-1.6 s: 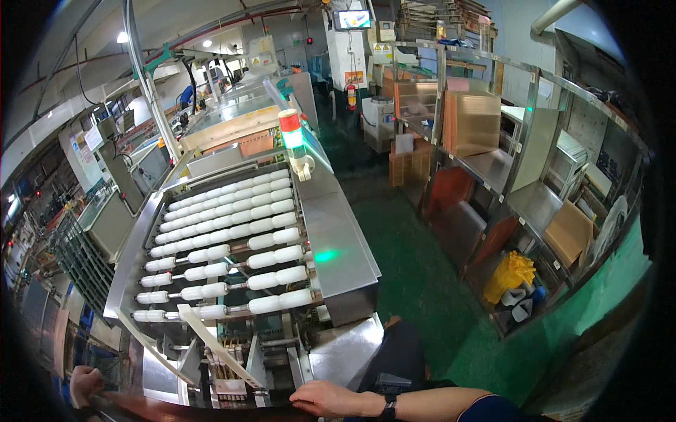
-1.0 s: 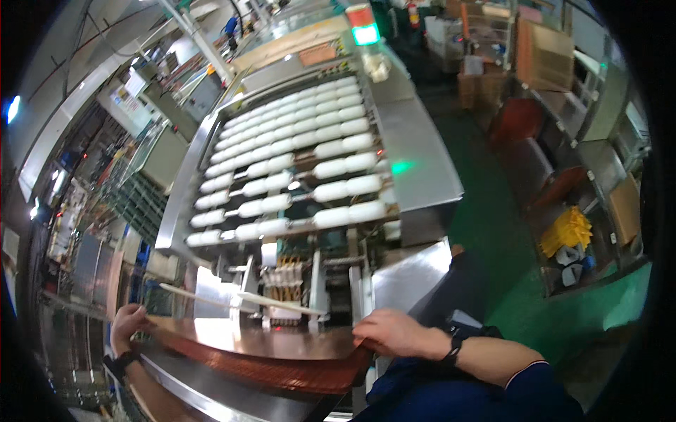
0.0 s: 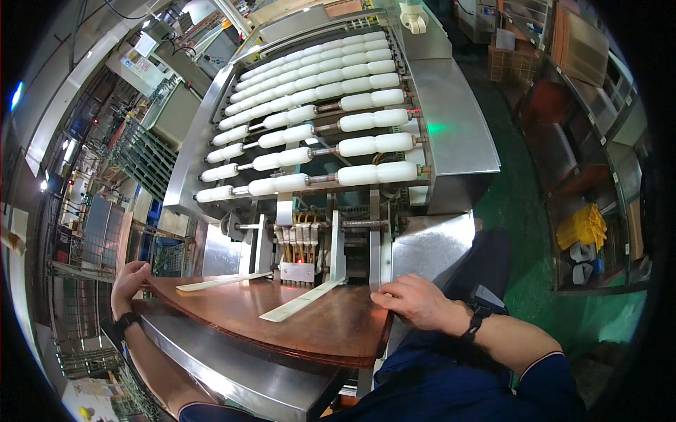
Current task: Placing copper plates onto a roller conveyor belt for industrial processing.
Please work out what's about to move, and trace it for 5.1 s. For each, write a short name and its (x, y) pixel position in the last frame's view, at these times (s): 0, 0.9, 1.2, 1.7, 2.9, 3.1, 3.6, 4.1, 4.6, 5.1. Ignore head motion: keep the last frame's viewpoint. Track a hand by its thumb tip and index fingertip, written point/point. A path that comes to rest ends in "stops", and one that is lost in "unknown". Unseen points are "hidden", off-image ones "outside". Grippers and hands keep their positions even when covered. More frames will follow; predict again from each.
copper plate: (269, 314) (285, 265) (261, 205) stops
copper plate: hidden (273, 326) (275, 326) (264, 318) (258, 302) (256, 298) (254, 299) (251, 305) (251, 298) (252, 299)
left hand: (148, 266)/(151, 272) (134, 263)/(141, 267) (144, 268)/(149, 273) (145, 270)/(148, 271) (148, 275)/(152, 284) (149, 274)/(152, 283) (148, 274)/(152, 284) (148, 275)/(151, 287) (150, 273)/(152, 284) (150, 274)/(154, 282)
right hand: (391, 309)/(375, 297) (387, 297)/(382, 279) (383, 323)/(381, 290) (364, 362)/(356, 338) (371, 313)/(368, 307) stops

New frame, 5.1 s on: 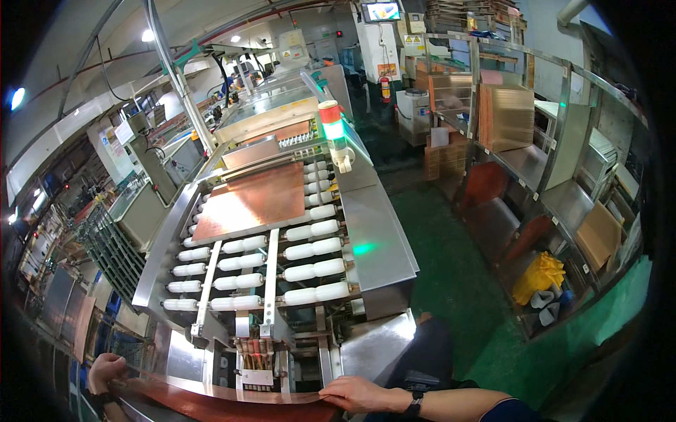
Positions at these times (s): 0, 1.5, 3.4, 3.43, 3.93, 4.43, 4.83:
copper plate: (220, 392) (220, 393) (225, 395) (225, 396) (226, 391) (237, 395) (240, 388)
right hand: (325, 401)/(321, 395) (327, 399)/(322, 394) (327, 400)/(325, 396) (327, 400)/(326, 396) (327, 400)/(325, 395) (337, 397)/(319, 389) (342, 396)/(326, 389)

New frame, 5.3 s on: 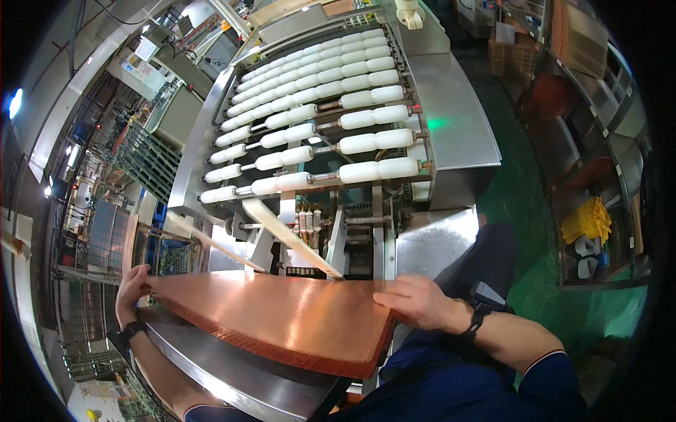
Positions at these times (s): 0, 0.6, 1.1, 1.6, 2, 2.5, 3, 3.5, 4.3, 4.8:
copper plate: (272, 313) (305, 34) stops
copper plate: hidden (281, 323) (280, 321) (276, 310) (273, 302) (269, 299) (267, 298) (267, 301) (257, 299) (261, 299)
left hand: (144, 268)/(148, 267) (151, 269)/(155, 273) (156, 277)/(158, 286) (152, 278)/(154, 267) (155, 272)/(157, 268) (156, 270)/(159, 268) (155, 270)/(159, 280) (155, 273)/(158, 281) (154, 275)/(159, 284) (152, 278)/(156, 285)
right hand: (391, 311)/(379, 300) (389, 364)/(372, 334) (390, 351)/(377, 335) (388, 347)/(374, 318) (383, 329)/(373, 309) (385, 304)/(378, 295) (381, 312)/(376, 306) (379, 314)/(373, 306) (375, 313)/(371, 308) (376, 308)/(373, 303)

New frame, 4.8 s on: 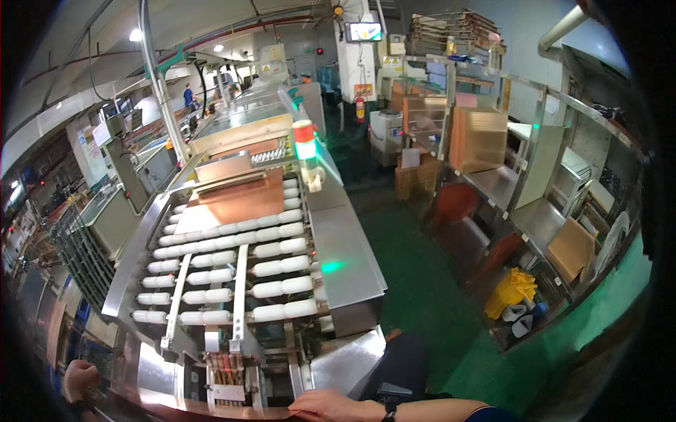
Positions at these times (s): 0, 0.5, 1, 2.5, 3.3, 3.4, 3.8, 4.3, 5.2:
copper plate: (195, 409) (193, 406) hidden (195, 411) (202, 411) (201, 412) (208, 415) (210, 415) (212, 344)
left hand: (89, 371)/(93, 379) (90, 368)/(94, 378) (90, 368)/(93, 378) (91, 368)/(93, 378) (93, 367)/(94, 375) (93, 367)/(94, 375) (91, 366)/(94, 374) (94, 361)/(95, 367) (85, 357)/(90, 365)
right hand: (297, 414)/(294, 411) (297, 414)/(294, 410) (297, 414)/(295, 410) (302, 415)/(295, 410) (308, 416)/(300, 411) (308, 417)/(301, 411) (314, 415)/(298, 409) (317, 410)/(297, 404) (309, 386)/(309, 371)

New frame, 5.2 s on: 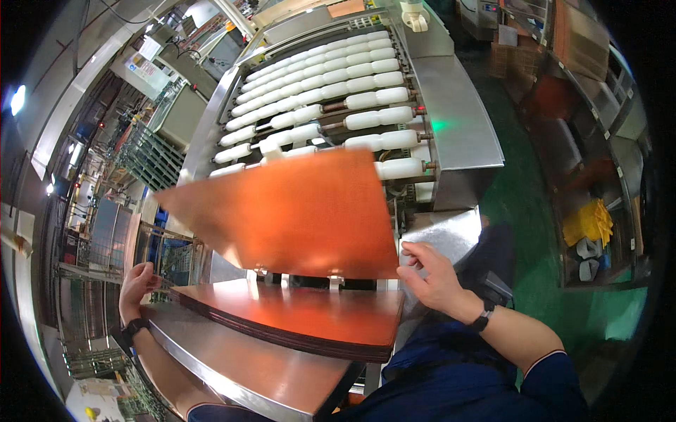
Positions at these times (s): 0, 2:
left hand: (149, 262)/(155, 268) (166, 274)/(160, 275)
right hand: (401, 270)/(403, 250) (396, 346)/(391, 334)

